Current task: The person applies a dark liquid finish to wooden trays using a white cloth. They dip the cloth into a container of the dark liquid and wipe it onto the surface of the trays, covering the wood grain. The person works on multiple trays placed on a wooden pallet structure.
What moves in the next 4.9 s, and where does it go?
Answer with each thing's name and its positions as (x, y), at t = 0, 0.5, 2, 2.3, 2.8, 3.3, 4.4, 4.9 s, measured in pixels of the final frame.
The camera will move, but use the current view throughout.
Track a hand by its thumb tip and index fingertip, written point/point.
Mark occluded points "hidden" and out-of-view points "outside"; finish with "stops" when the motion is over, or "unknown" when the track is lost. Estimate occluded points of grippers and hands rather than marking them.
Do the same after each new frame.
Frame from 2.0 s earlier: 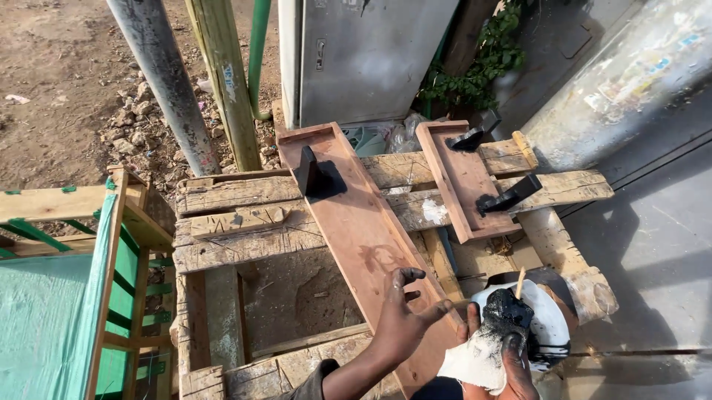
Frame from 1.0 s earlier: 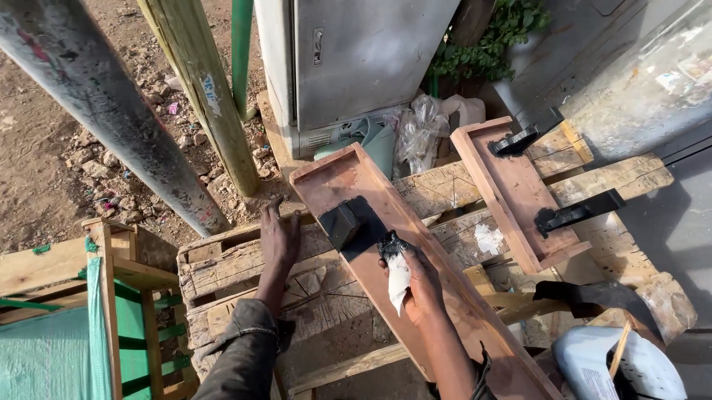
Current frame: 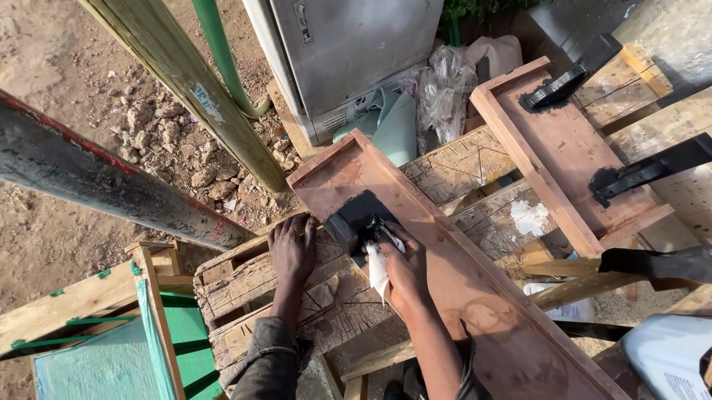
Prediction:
white cloth stained black: (378, 259) (386, 224) (368, 227) (387, 223) (395, 219) (384, 231) (367, 272) (364, 195)
left hand: (312, 219)/(309, 218) (315, 219)/(311, 218) (309, 237)/(311, 221) (312, 237)/(313, 221) (313, 238)/(312, 221) (320, 228)/(312, 225) stops
right hand: (377, 240)/(381, 222) (390, 224)/(374, 212) (363, 218)/(348, 210) (388, 215)/(375, 207) (391, 211)/(370, 195) (383, 230)/(369, 215) (375, 250)/(363, 248) (366, 196)/(343, 190)

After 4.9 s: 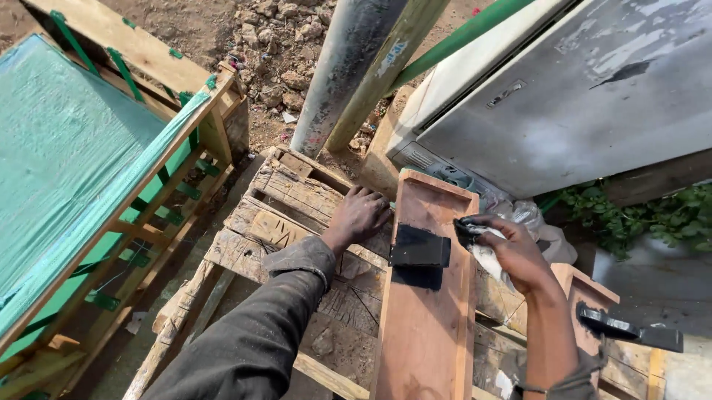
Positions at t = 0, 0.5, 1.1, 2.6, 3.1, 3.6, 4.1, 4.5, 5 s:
white cloth stained black: (478, 242) (432, 233) (463, 215) (475, 253) (444, 280) (445, 281) (444, 274) (435, 274) (443, 273)
right hand: (478, 244)/(467, 222) (430, 226)/(412, 232) (463, 205)/(444, 217) (479, 252)/(454, 238) (447, 297)/(438, 286) (444, 289)/(439, 276) (440, 278)/(438, 261) (429, 279)/(431, 257) (430, 293)/(441, 269)

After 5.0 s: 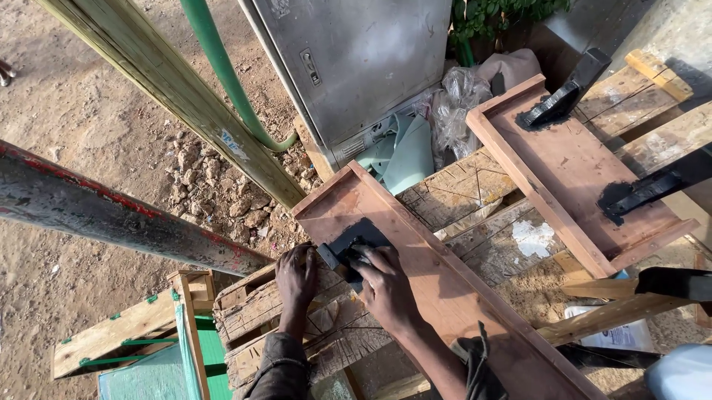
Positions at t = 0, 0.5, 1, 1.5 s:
white cloth stained black: (359, 258) (367, 279) (365, 233) (393, 257)
right hand: (370, 278)/(351, 259) (369, 271)/(371, 254) (359, 227)/(348, 229) (389, 253)/(378, 249)

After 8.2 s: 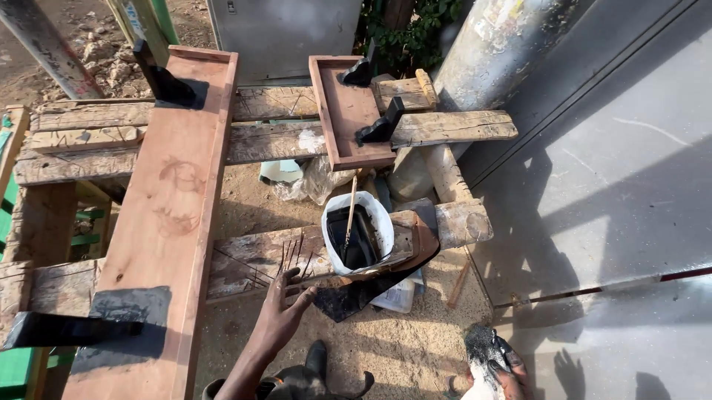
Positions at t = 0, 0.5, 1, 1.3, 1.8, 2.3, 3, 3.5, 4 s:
white cloth stained black: hidden (494, 334) (519, 240) (487, 229) (491, 217) (541, 200) (531, 215) (517, 229) (539, 216)
white plastic paint container with stick: (357, 233) (367, 237) (471, 205) (515, 193) (521, 178) (523, 164) (510, 175) (502, 179) (516, 173)
left hand: (312, 287)/(299, 270) (339, 254)/(336, 254) (432, 212)/(430, 198) (475, 206)/(475, 197) (489, 196)/(482, 186) (489, 174)/(480, 167) (478, 185)/(472, 180) (472, 191)/(469, 191) (478, 184)/(476, 183)

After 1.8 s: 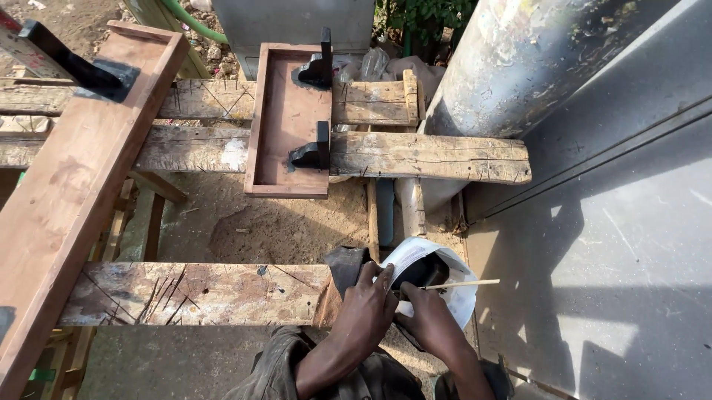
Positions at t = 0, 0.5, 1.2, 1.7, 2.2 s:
white cloth stained black: (405, 308) (478, 307) (455, 325) (445, 329) (476, 325)
white plastic paint container with stick: (428, 283) (440, 262) (421, 271) (414, 272) (436, 268)
left hand: (387, 291)/(393, 268) (398, 259)/(400, 240) (385, 268)/(388, 254) (382, 270)/(384, 265) (393, 262)/(398, 256)
right hand: (394, 316)/(400, 300) (481, 300)/(496, 280) (451, 310)/(450, 299) (438, 314)/(451, 301) (476, 310)/(493, 295)

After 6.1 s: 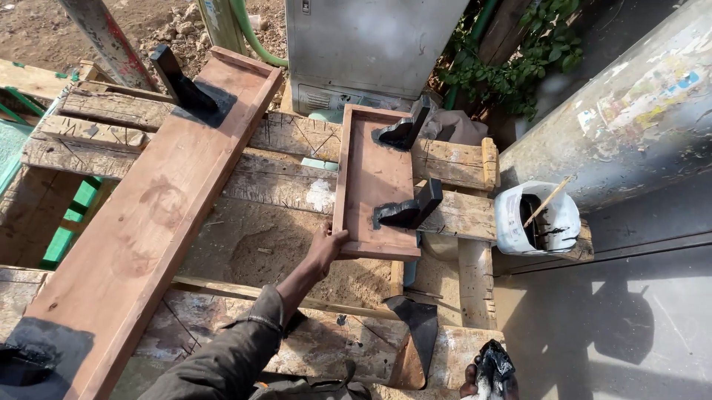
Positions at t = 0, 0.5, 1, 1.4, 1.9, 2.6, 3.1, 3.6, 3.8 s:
white cloth stained black: hidden outside outside outside outside outside (411, 399) outside outside
short wooden tray with black brackets: (378, 182) (340, 283) (343, 284) (341, 289) (329, 281) stops
left hand: (346, 239)/(339, 233) (297, 364)/(274, 336) (312, 362)/(293, 343) (305, 359)/(302, 361) (267, 312)/(264, 302) (256, 293)/(256, 274) (255, 299)/(258, 278) stops

